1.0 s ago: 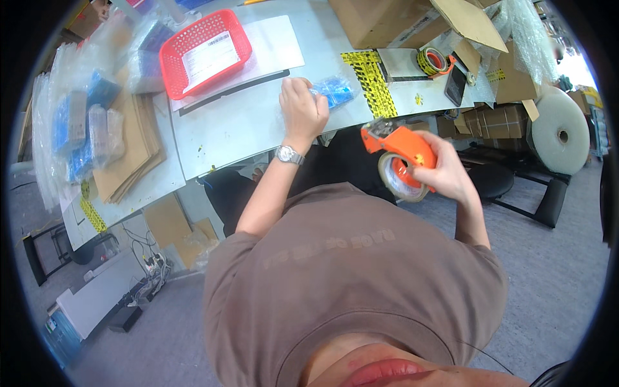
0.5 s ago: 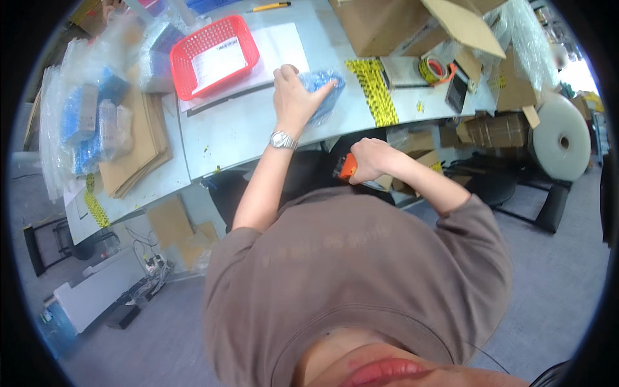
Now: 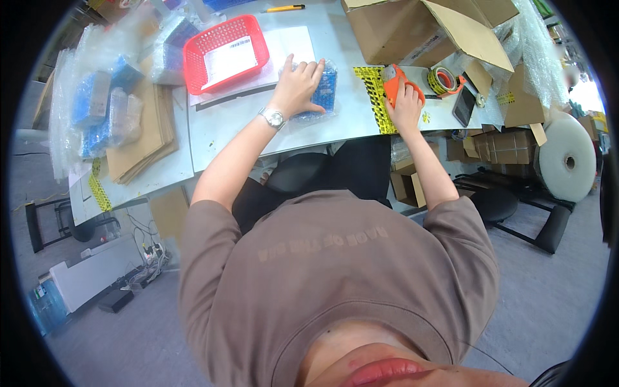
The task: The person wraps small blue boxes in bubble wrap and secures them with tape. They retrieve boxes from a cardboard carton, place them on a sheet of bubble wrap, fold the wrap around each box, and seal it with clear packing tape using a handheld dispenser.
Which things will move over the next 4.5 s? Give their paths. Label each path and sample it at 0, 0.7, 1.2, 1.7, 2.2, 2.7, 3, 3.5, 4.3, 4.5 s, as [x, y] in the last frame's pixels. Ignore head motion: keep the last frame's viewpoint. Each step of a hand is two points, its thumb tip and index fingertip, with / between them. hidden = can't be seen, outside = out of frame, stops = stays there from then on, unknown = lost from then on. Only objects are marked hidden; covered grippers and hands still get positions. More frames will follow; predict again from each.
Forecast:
blue box in bubble wrap: [318, 91] [300, 82] [306, 98] [310, 97] [321, 98] [322, 95] [323, 100] stops
left hand: [322, 103]/[321, 63] [292, 102]/[271, 86] [275, 86]/[275, 102] [290, 88]/[284, 79] [306, 87]/[303, 76] [299, 82]/[296, 57] [300, 94]/[286, 74] [299, 107]/[295, 87] [308, 105]/[303, 91] [305, 102]/[309, 81]
right hand: [385, 100]/[401, 77] [314, 95]/[325, 78] [327, 90]/[326, 65] [332, 101]/[336, 92] [333, 98]/[344, 93] [347, 110]/[348, 100] [367, 99]/[364, 91] [344, 108]/[340, 101] [340, 96]/[339, 75] [340, 98]/[333, 87]

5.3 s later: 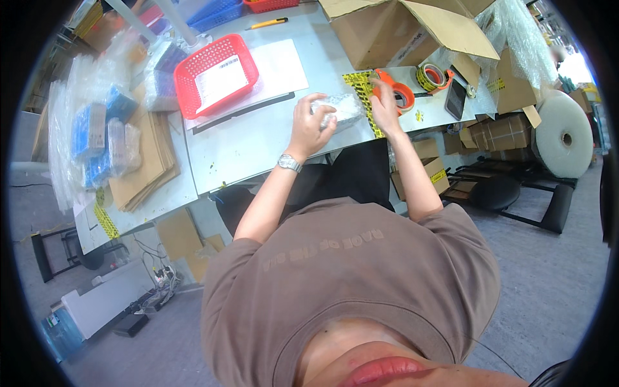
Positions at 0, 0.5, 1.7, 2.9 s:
orange tape dispenser: [396, 93] [406, 88] [385, 122] [388, 91]
blue box in bubble wrap: [337, 110] [350, 119] [346, 122] [313, 111]
left hand: [333, 119]/[332, 112] [359, 129]/[356, 123] [360, 123]/[349, 90] [312, 116]/[291, 85]
right hand: [368, 97]/[373, 81] [402, 101]/[413, 78] [394, 123]/[390, 99] [385, 106]/[382, 91]

